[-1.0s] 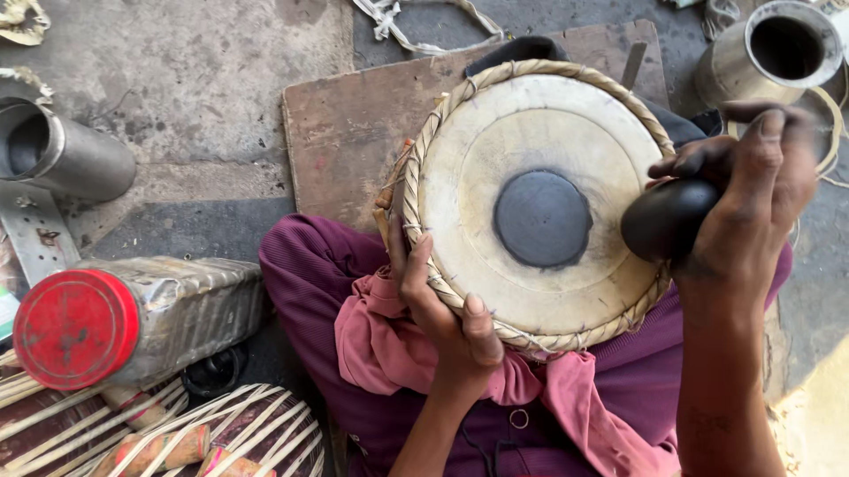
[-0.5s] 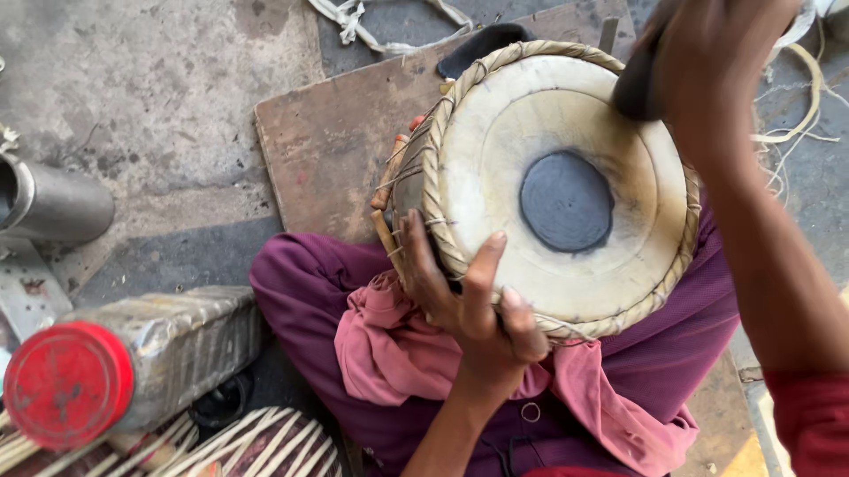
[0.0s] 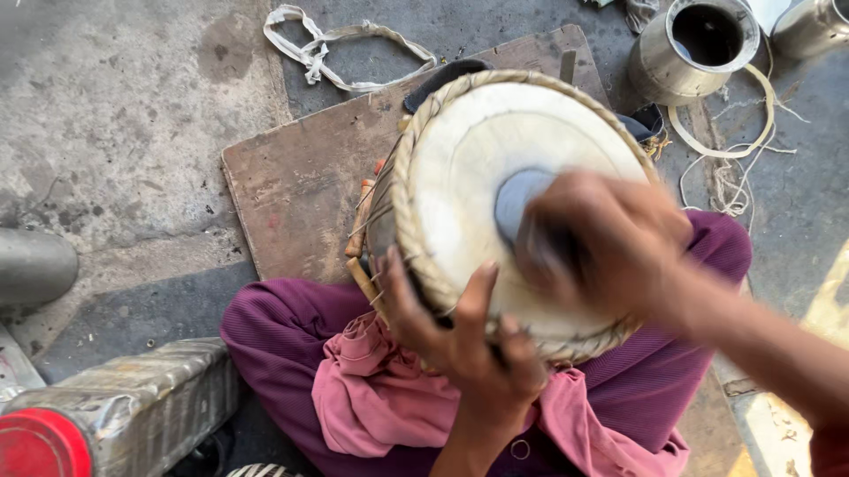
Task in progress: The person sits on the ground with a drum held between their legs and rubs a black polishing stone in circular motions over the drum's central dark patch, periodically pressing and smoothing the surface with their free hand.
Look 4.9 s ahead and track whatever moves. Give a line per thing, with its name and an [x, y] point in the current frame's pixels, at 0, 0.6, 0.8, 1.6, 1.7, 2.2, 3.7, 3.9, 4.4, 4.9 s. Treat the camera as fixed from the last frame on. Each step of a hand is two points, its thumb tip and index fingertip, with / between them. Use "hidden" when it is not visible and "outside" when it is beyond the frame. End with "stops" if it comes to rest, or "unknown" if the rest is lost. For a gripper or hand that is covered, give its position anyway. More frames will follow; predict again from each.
tabla drum with dark central patch: [520, 219] [527, 201] [529, 218] [532, 213] [534, 216] [529, 211] [495, 252] [510, 247] [500, 245] [492, 238]
black polishing stone: [548, 252] [547, 292] [596, 137] [574, 148] [607, 113] [520, 223] hidden hidden hidden hidden
left hand: [499, 324]/[477, 272] [509, 314]/[484, 261] [503, 313]/[480, 261] [518, 300]/[497, 249] [524, 296]/[504, 244] [504, 307]/[482, 253] [442, 347]/[384, 302] [434, 367]/[374, 313] [431, 369]/[440, 321] [535, 382]/[502, 285]
right hand: [576, 106]/[578, 65] [611, 47]/[636, 53] [615, 71]/[629, 71] [607, 58]/[603, 48] [606, 60]/[619, 35] [563, 100]/[549, 84] unknown

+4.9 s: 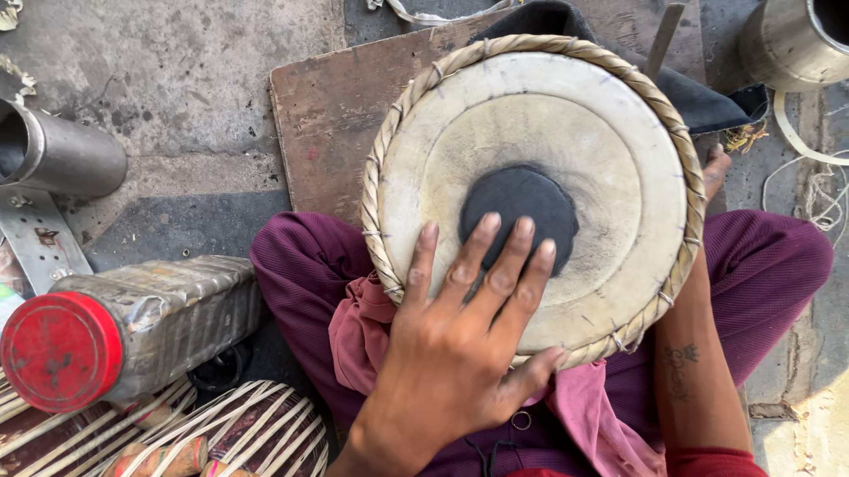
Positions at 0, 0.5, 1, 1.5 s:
left hand: [555, 347]/[540, 246] [556, 311]/[506, 207] [555, 353]/[528, 251] [594, 301]/[567, 195]
right hand: [728, 139]/[683, 124] [714, 142]/[657, 127] [683, 142]/[651, 141] [674, 138]/[644, 143]

